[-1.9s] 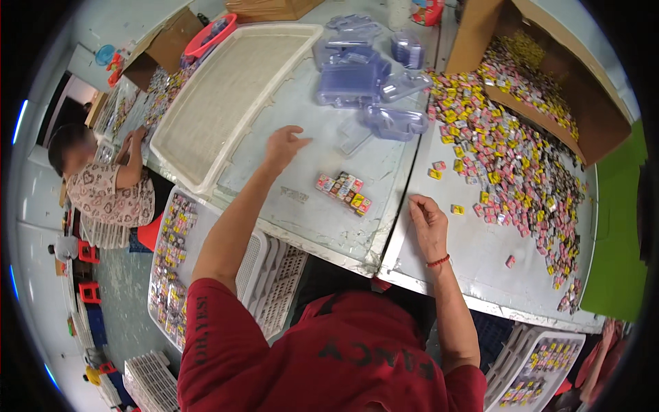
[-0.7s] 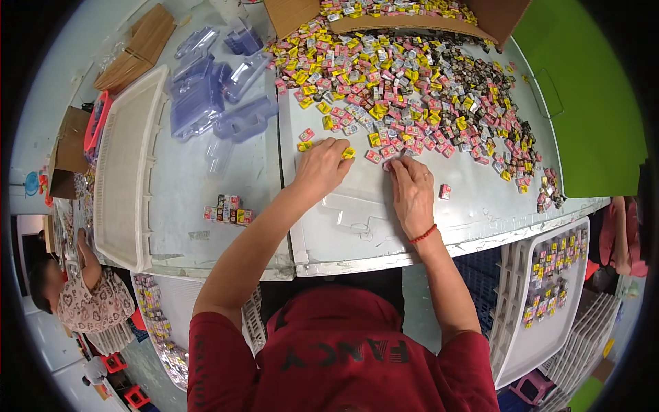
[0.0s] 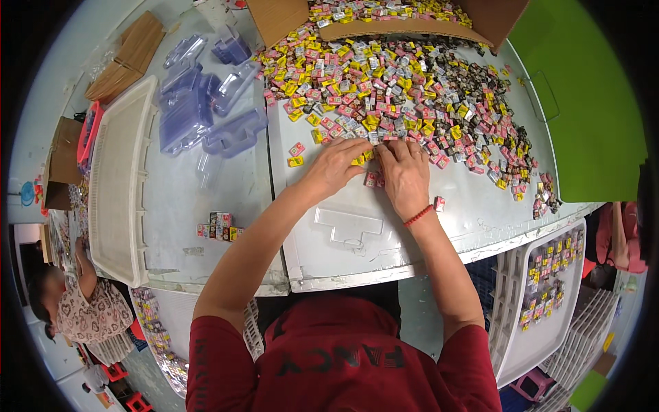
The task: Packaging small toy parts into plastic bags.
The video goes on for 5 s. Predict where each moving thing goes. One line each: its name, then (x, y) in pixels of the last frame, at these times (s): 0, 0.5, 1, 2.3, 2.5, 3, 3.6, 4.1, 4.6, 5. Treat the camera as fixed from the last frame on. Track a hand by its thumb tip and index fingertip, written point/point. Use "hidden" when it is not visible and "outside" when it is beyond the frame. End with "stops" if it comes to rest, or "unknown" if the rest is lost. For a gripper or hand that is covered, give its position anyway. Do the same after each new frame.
small yellow toy box: (359, 160) (356, 156) hidden hidden (362, 161) (366, 155) (346, 188) (330, 215) (328, 208) hidden
small yellow toy box: hidden (374, 153) hidden hidden (376, 157) (376, 153) (337, 212) (338, 213) (337, 211) hidden
small white toy box: hidden hidden hidden hidden (396, 145) (410, 178) hidden hidden hidden hidden
left hand: (364, 170)/(369, 147) (362, 167)/(358, 146) (372, 167)/(370, 146) (377, 164)/(377, 148) (368, 168)/(368, 150) (372, 161)/(369, 149) (331, 219)/(335, 208) (333, 222)/(333, 211) (328, 219)/(325, 212) (330, 225)/(339, 198)
right hand: (387, 160)/(383, 145) (391, 156)/(385, 143) (388, 150)/(385, 138) (392, 147)/(390, 137) (397, 153)/(399, 143) (410, 189)/(414, 177) (352, 222)/(348, 211) (353, 225)/(349, 213) (353, 227)/(348, 217) (330, 249)/(335, 225)

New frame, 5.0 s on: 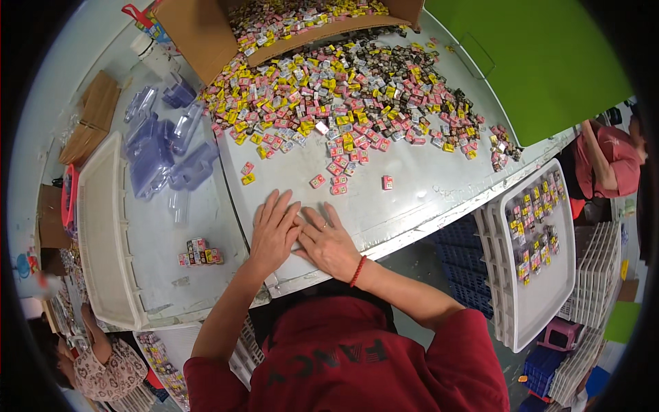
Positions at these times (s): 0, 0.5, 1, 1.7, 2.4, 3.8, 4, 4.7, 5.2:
small white toy box: hidden hidden (324, 211) (307, 216) (290, 221) stops
left hand: (294, 231)/(294, 204) (305, 248)/(297, 210) (308, 244)/(288, 200) (306, 241)/(286, 198) (300, 232)/(282, 195) (299, 150)/(296, 141) (296, 149)/(294, 139) (315, 155)/(309, 142) (303, 148)/(301, 139)
right hand: (298, 253)/(296, 229) (324, 227)/(321, 213) (338, 216)/(330, 204) (311, 237)/(300, 217) (334, 184)/(319, 169) (322, 119)/(314, 112) (317, 120)/(312, 111) (357, 168)/(358, 157) (344, 198)/(342, 185)

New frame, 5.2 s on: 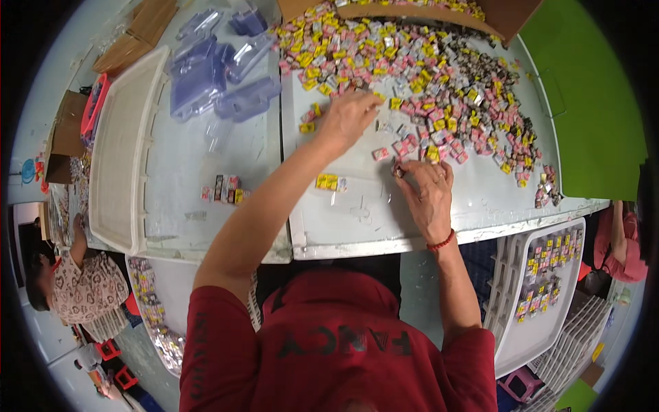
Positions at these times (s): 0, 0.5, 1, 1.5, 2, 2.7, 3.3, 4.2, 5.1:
small brown toy box: (397, 169) (367, 184) stops
small silvery white toy box: hidden hidden hidden hidden (388, 126) (413, 166) hidden hidden hidden
left hand: (375, 116)/(375, 106) (363, 192)/(360, 180) (351, 195)/(358, 185) (376, 115)/(379, 106) (360, 114)/(364, 106) (371, 166)/(379, 157) (369, 171)/(375, 167) (418, 165)/(427, 151) (416, 133)/(420, 124)
right hand: (400, 180)/(405, 167) (373, 192)/(372, 182) (372, 198)/(366, 185) (405, 112)/(404, 106) (387, 132)/(385, 122) (419, 174)/(417, 158) (530, 164)/(541, 157) (482, 121)/(485, 117) (458, 149)/(458, 134)

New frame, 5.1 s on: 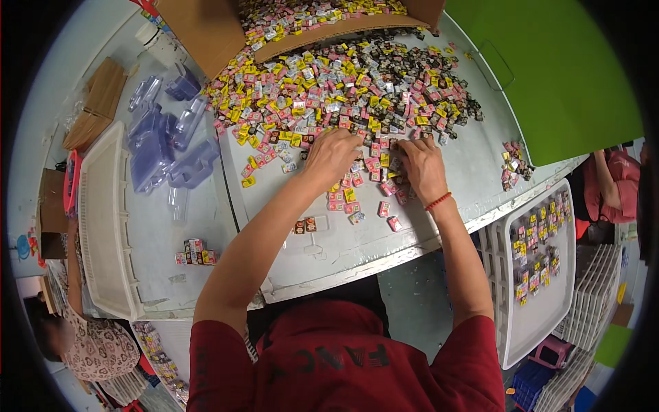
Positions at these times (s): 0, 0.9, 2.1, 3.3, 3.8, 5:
left hand: (356, 154)/(358, 144) (357, 154)/(362, 140) (345, 190)/(353, 182) (323, 228)/(323, 220) (317, 233)/(315, 224) (322, 244)/(317, 217)
right hand: (404, 156)/(400, 141) (373, 220)/(372, 205) (374, 233)/(375, 223) (359, 225)/(360, 212) (362, 213)/(365, 205) (330, 223)/(328, 214)

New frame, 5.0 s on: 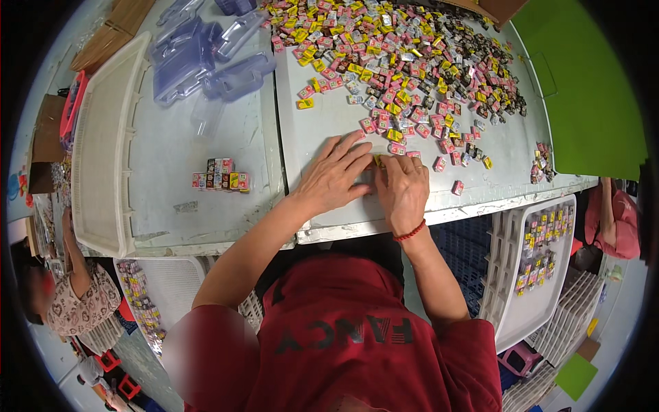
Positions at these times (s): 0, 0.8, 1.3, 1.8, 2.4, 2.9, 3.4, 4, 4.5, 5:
small brown toy box: hidden hidden (417, 173) (414, 179) (414, 179) (415, 181) hidden hidden (351, 175) (342, 176)
small dark toy box: hidden hidden hidden hidden hidden (428, 185) (427, 180) (359, 181) (360, 175) (353, 175)
left hand: (366, 189)/(369, 159) (363, 193)/(365, 159) (395, 183)/(402, 173) (405, 165)/(414, 157) (401, 170)/(406, 164) (402, 192)/(406, 180) (416, 189)/(423, 177) (345, 190)/(348, 179) (343, 188)/(346, 179) (341, 189)/(339, 182)
right hand: (382, 168)/(384, 158) (404, 186)/(408, 169) (429, 176)/(431, 163) (430, 183)/(430, 172) (433, 190)/(432, 178) (428, 190)/(434, 176) (428, 189)/(431, 181) (365, 185)/(363, 175) stops

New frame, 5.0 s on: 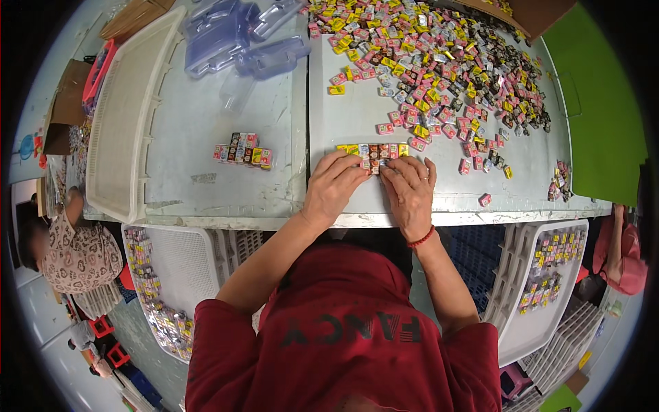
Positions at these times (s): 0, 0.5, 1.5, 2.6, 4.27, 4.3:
clear plastic blister tray: (374, 157) (373, 156) (290, 143) (271, 140) (246, 150) (246, 150)
left hand: (363, 178)/(362, 170) (357, 170)/(357, 151) (278, 161)/(286, 161) (252, 175)/(256, 166) (238, 103)/(223, 102) (238, 100)/(225, 101)
right hand: (386, 177)/(385, 169) (409, 174)/(412, 164) (357, 145)/(359, 129) (276, 174)/(265, 117) (352, 169)/(364, 136) (354, 169)/(366, 137)

